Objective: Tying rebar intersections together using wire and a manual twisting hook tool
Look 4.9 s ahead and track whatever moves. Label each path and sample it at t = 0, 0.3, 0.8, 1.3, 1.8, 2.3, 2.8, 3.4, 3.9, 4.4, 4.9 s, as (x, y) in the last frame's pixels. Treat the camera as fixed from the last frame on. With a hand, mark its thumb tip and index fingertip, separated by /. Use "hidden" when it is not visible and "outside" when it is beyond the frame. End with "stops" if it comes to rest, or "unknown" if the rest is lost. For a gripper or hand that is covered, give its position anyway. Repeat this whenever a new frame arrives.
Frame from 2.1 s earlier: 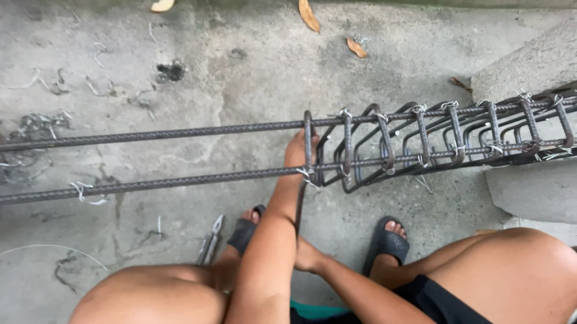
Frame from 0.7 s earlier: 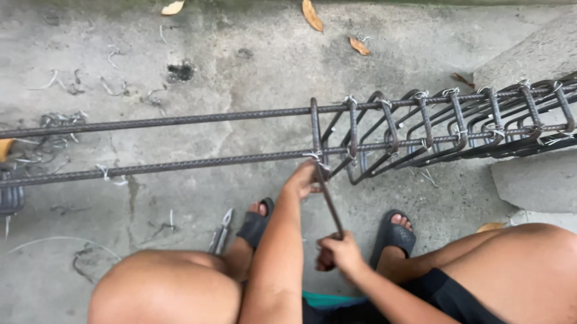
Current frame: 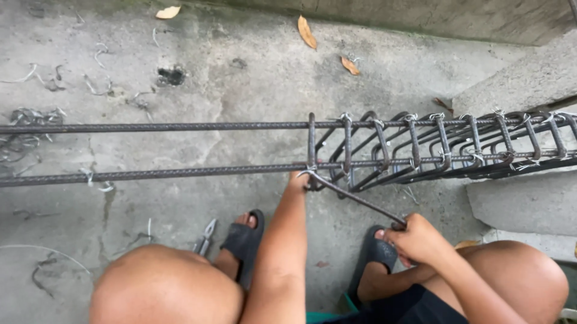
rebar twisting hook tool: (365, 204) (356, 208) (338, 214) (329, 249) (313, 263) (360, 275) (333, 225) (314, 207) (305, 202) (323, 214) (338, 260)
rectangular steel stirrup: (312, 151) (305, 151) (315, 142) (308, 146) (305, 152) (301, 159) (301, 159) (301, 159) (301, 159) (301, 159) (294, 150)
left hand: (318, 164)/(316, 166) (317, 170)/(313, 167) (320, 171)/(317, 166) (308, 173)/(304, 153) (313, 166)/(303, 139) (273, 147)/(279, 150) (265, 150)/(279, 156) (268, 154)/(283, 161) (250, 164)/(262, 168) (274, 140)/(275, 131) (277, 132)/(284, 124)
right hand: (384, 234)/(402, 254) (375, 228)/(386, 248) (341, 253)/(341, 260) (328, 292)/(330, 293) (347, 316)/(342, 319) (365, 315)/(354, 310) (343, 269)/(347, 268) (312, 221)/(312, 226) (305, 214)/(304, 218) (327, 242)/(331, 249) (356, 320)/(342, 311)

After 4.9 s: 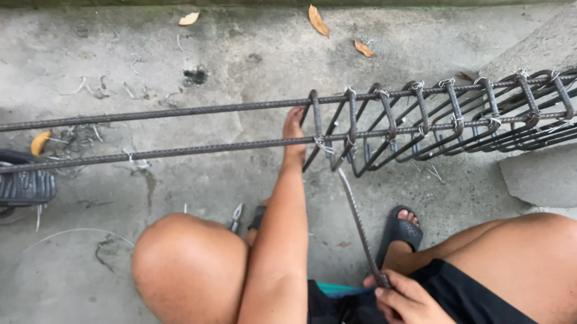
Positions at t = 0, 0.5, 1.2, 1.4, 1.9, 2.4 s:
rebar twisting hook tool: (362, 236) (355, 229) (353, 224) (363, 231) (355, 222) (359, 212)
rectangular steel stirrup: (314, 129) (313, 127) (313, 127) (317, 131) (325, 130) (326, 130)
left hand: (298, 116)/(305, 108) (302, 175)/(286, 134) (292, 153)/(285, 148) (304, 153)/(296, 152) (316, 159)/(307, 151) (314, 156)/(314, 151)
right hand: (383, 293)/(368, 284) (375, 274)/(360, 262) (378, 272)/(361, 263) (395, 279)/(370, 267) (397, 281)/(369, 260) (367, 272)/(371, 252)

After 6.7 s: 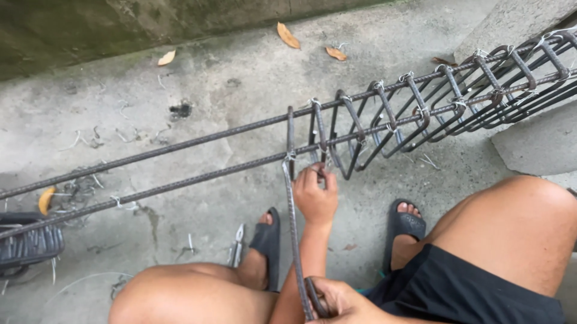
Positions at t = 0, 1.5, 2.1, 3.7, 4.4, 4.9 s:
rebar twisting hook tool: (296, 248) (297, 235) (276, 246) (329, 260) (331, 235) (408, 268)
left hand: (326, 173)/(323, 167) (277, 158)/(261, 129) (300, 180)/(277, 112) stops
right hand: outside/(312, 306) (311, 316)/(319, 306) (271, 322)/(270, 310) outside (344, 299)/(354, 296) (465, 278)/(455, 263)

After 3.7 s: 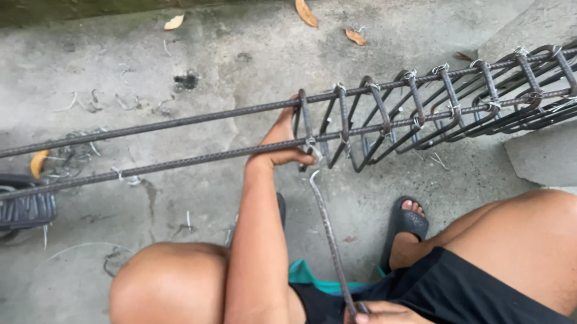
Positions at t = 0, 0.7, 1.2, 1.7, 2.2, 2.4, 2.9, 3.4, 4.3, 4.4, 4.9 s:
rebar twisting hook tool: (334, 250) (339, 225) (415, 265) (253, 122) (275, 175) (272, 178) (269, 181) (281, 166) (297, 191) (289, 185) (265, 205)
silver tie wire: (312, 147) (312, 144) (314, 145) (314, 143) hidden hidden hidden (306, 148) (300, 153) (299, 155) (301, 159)
left hand: (312, 161)/(298, 94) (311, 160)/(297, 94) (313, 162)/(297, 95) (319, 161)/(300, 94) (316, 165)/(298, 97) (310, 167)/(295, 100) (309, 164)/(295, 96) (296, 194)/(291, 193) (296, 150)/(319, 146) (296, 154)/(314, 150) (289, 157)/(307, 155)
right hand: (365, 318)/outside (346, 291)/(358, 288) (474, 282)/(464, 266) (316, 162)/(327, 118) (329, 154)/(333, 137) (330, 147)/(328, 133) (331, 142)/(326, 135) (342, 147)/(335, 137) (298, 179)/(307, 166) (298, 175)/(306, 170) (297, 171)/(309, 166)

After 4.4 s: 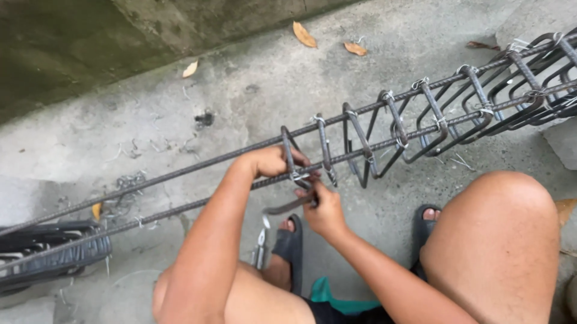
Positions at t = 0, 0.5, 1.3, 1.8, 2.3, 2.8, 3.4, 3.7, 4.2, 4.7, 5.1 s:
rebar twisting hook tool: (291, 206) (266, 229) (277, 213) (284, 201) (236, 208) (326, 233) (285, 120) (274, 122) (260, 141) (260, 176) (264, 194)
rectangular steel stirrup: (291, 157) (296, 158) (294, 156) (296, 154) (298, 151) (293, 163) (305, 157) (300, 151) (303, 146) stops
silver tie wire: (298, 176) (299, 179) (298, 176) (295, 174) (290, 177) (284, 181) stops
left hand: (294, 175)/(312, 169) (291, 177)/(309, 174) (288, 171)/(292, 171) (285, 165)/(276, 171) (287, 183)/(286, 192) (269, 225)/(274, 231) (308, 187)/(275, 129) (318, 189)/(298, 124) (317, 181)/(293, 116) (314, 179)/(288, 116) (318, 184)/(291, 118)
right hand: (298, 195)/(306, 189) (295, 193)/(307, 186) (312, 198)/(305, 182) (310, 197)/(304, 180) (310, 194)/(303, 176) (371, 240)/(384, 229) (300, 171)/(312, 181) (287, 158)/(301, 166) (301, 168)/(311, 166) (301, 180)/(304, 147) (304, 183)/(293, 156)

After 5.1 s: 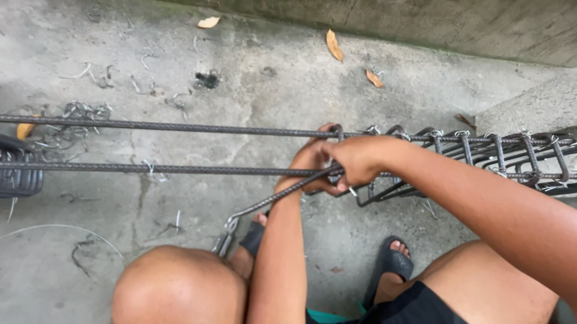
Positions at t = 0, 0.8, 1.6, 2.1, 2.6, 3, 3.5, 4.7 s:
rebar twisting hook tool: (288, 191) (295, 208) (440, 181) (433, 219) (388, 236) (391, 240) (409, 241) (378, 220)
silver tie wire: (342, 185) (342, 185) (342, 185) (349, 177) (342, 179) (336, 178) stops
left hand: (342, 197)/(334, 123) (340, 193)/(334, 122) (341, 195)/(332, 123) (354, 185)/(341, 183) (344, 183)/(334, 187) (337, 183)/(331, 185) (335, 181)/(329, 187) (343, 166)/(328, 134)
right hand: (340, 192)/(331, 162) (351, 181)/(342, 164) (415, 210)/(419, 215) (410, 245)/(406, 248) (394, 261)/(390, 265) (391, 268)/(387, 268) (401, 274)/(397, 278) (372, 281)/(371, 279)

